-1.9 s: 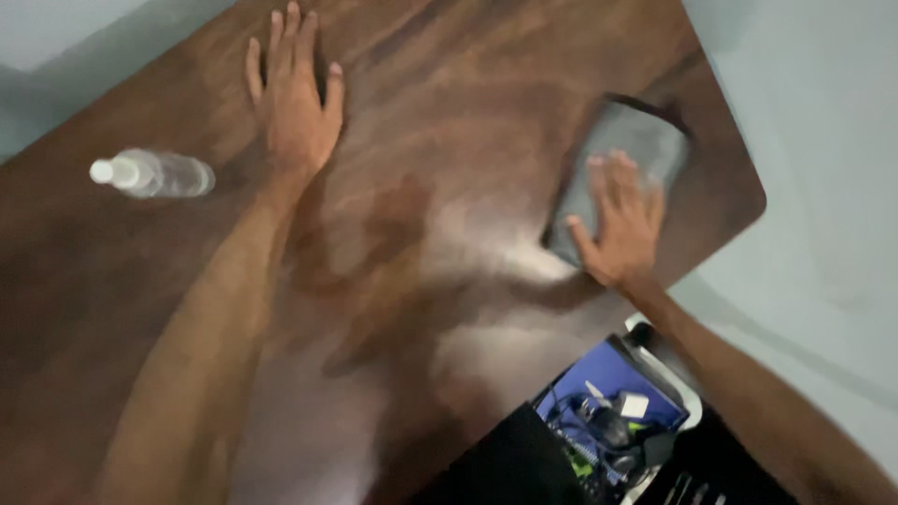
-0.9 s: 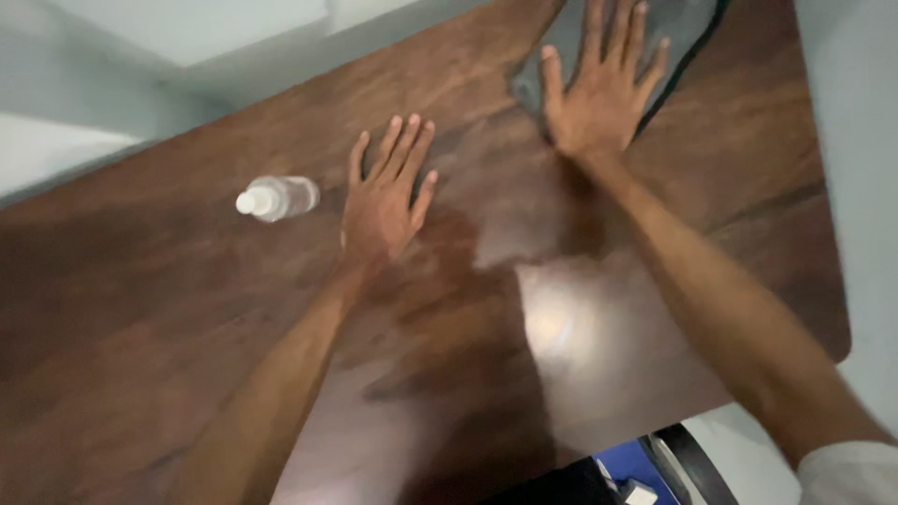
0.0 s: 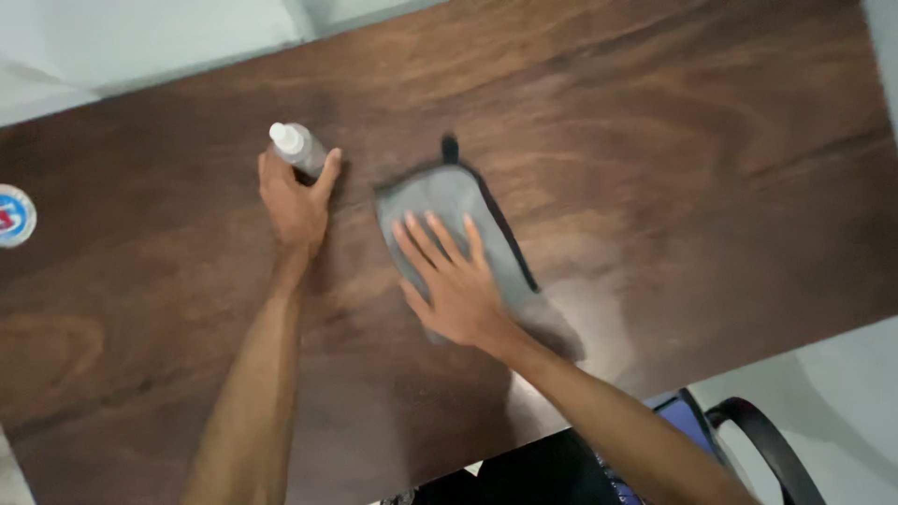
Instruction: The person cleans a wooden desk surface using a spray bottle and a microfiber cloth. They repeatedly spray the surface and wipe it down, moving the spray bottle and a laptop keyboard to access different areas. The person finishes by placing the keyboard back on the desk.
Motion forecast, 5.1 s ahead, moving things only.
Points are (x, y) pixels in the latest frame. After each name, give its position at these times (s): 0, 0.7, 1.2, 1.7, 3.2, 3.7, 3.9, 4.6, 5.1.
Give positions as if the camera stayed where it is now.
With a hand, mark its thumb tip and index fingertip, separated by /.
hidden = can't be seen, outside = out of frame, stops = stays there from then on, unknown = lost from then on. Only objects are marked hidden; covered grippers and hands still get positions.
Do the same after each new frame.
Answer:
gray and green microfiber cloth: (455, 250) (602, 41) (434, 163) (761, 179) (550, 327) (556, 332) (552, 330) (669, 278) (856, 132)
clear spray bottle with white nozzle: (300, 149) (288, 169) (288, 169) (340, 199) outside outside outside outside outside
left hand: (341, 156)/(303, 140) (339, 170)/(282, 133) (333, 175)/(278, 134) (385, 219)/(326, 182) (576, 347)/(565, 297) (580, 350)/(572, 299) (578, 349)/(570, 298) (721, 304)/(702, 231) outside
right hand: (412, 281)/(410, 222) (542, 35)/outside (395, 202)/(381, 144) (685, 157)/(742, 114) outside outside outside outside outside

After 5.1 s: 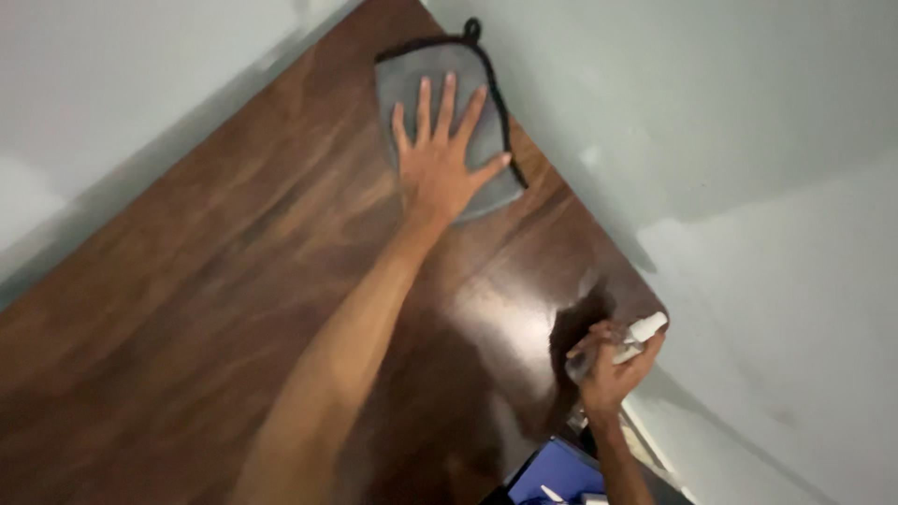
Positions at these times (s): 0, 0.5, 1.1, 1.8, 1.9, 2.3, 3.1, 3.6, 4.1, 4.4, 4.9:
gray and green microfiber cloth: (446, 129) (524, 252) (365, 80) (416, 268) (428, 267) (477, 309) (348, 82) (519, 325) (438, 399) (420, 259) (295, 214)
clear spray bottle with white nozzle: (615, 348) (617, 334) (620, 330) (320, 196) (226, 200) (153, 192) (162, 223) stops
left hand: (520, 190)/(497, 118) (536, 219)/(529, 143) (458, 142)/(437, 74) (334, 221)/(314, 185) (252, 209)/(207, 175) (191, 205)/(120, 165) (199, 219)/(146, 178) (209, 222)/(148, 181) (195, 231)/(137, 192) (194, 230)/(133, 190) (166, 206)/(102, 161)
right hand: (606, 333)/(634, 318) (613, 320)/(632, 308) (618, 314)/(636, 300) (335, 240)/(346, 169) (360, 231)/(384, 173) (433, 308)/(465, 251) (313, 138)/(274, 92) (472, 295)/(508, 260) (415, 391)/(396, 346) (400, 238)/(426, 218) (250, 143)/(249, 62)

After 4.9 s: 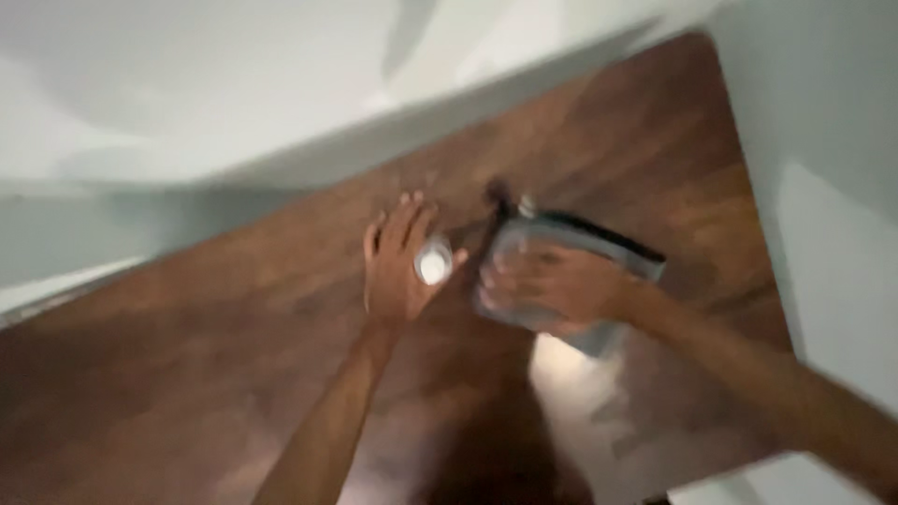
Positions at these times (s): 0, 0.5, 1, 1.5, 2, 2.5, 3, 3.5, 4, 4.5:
gray and green microfiber cloth: (567, 281) (700, 329) (662, 339) (551, 267) (536, 263) (374, 314) (454, 292) (445, 232) (477, 282) (407, 316)
clear spray bottle with white nozzle: (434, 261) (434, 261) (434, 261) (434, 261) (693, 253) (680, 276) (677, 273) (682, 275) (621, 241) (621, 241)
left hand: (464, 248)/(432, 202) (467, 254)/(433, 210) (459, 259)/(424, 213) (464, 263)/(435, 221) (573, 290)/(540, 227) (451, 315)/(385, 266) (463, 277)/(475, 229) (506, 318)/(500, 253) (455, 311)/(446, 288) (388, 338)/(382, 304)
right hand: (545, 213)/(568, 151) (638, 324)/(663, 287) (612, 297)/(667, 275) (514, 256)/(543, 197) (655, 253)/(726, 237) (638, 275)/(683, 255) (639, 273)/(662, 255) (634, 276)/(657, 257) (489, 324)/(505, 307) (410, 325)/(426, 290)

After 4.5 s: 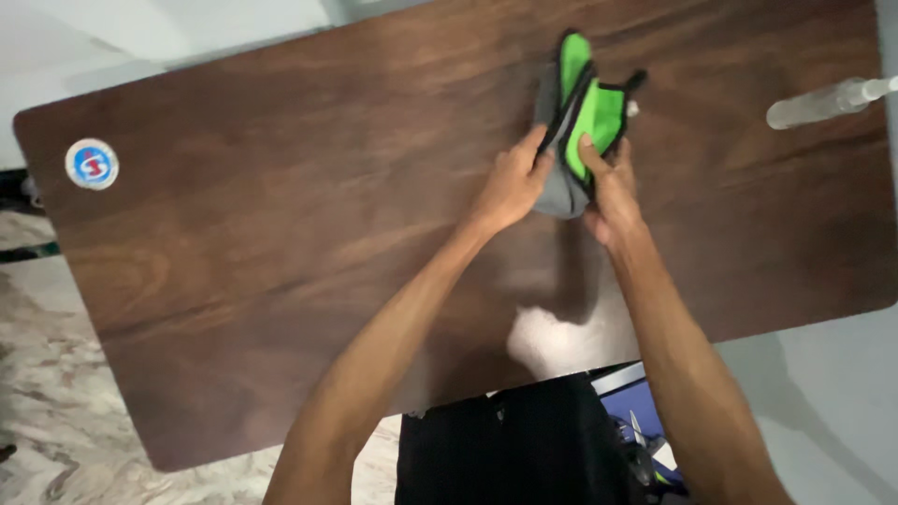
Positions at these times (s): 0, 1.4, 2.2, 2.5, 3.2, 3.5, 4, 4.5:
gray and green microfiber cloth: (579, 126) (486, 77) (323, 29) (206, 120) (490, 77) (604, 71) (339, 109) (179, 185)
left hand: (551, 154)/(546, 125) (511, 68)/(509, 18) (341, 26)/outside (218, 111)/(190, 70) (517, 72)/(508, 21) (626, 84)/(648, 35) (363, 109)/(360, 65) (203, 175)/(162, 143)
right hand: (582, 134)/(592, 116) (511, 57)/(524, 7) (335, 13)/outside (205, 98)/(191, 52) (511, 62)/(510, 14) (630, 75)/(656, 33) (360, 99)/(362, 54) (193, 168)/(154, 132)

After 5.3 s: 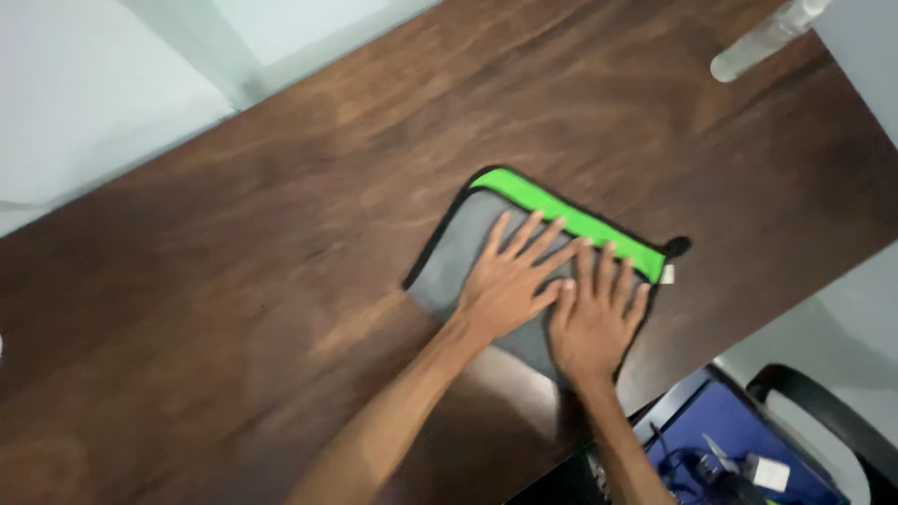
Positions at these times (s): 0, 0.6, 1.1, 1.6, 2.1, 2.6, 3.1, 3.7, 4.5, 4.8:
gray and green microfiber cloth: (533, 274) (552, 88) (599, 86) (660, 295) (748, 211) (430, 314) (252, 317) (272, 345) (315, 303) (431, 179)
left hand: (561, 286)/(576, 238) (560, 106)/(556, 48) (608, 116)/(605, 56) (669, 319)/(683, 262) (746, 232)/(761, 178) (427, 335)/(423, 283) (262, 353)/(231, 299) (280, 364)/(261, 308) (346, 326)/(300, 274) (448, 206)/(424, 145)
right hand: (563, 286)/(582, 245) (575, 91)/(585, 41) (621, 98)/(640, 50) (687, 305)/(719, 262) (775, 207)/(809, 170) (447, 315)/(471, 270) (279, 318)/(266, 266) (285, 343)/(293, 291) (328, 300)/(303, 252) (443, 174)/(433, 122)

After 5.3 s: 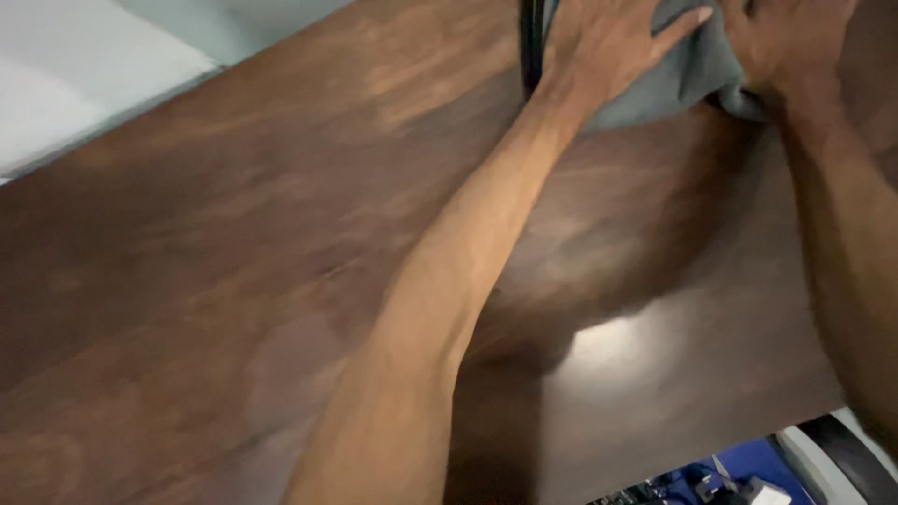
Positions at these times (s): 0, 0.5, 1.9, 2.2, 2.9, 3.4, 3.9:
gray and green microfiber cloth: (620, 157) (704, 118) outside outside outside outside outside
clear spray bottle with white nozzle: hidden hidden (702, 34) (539, 79) (582, 148) stops

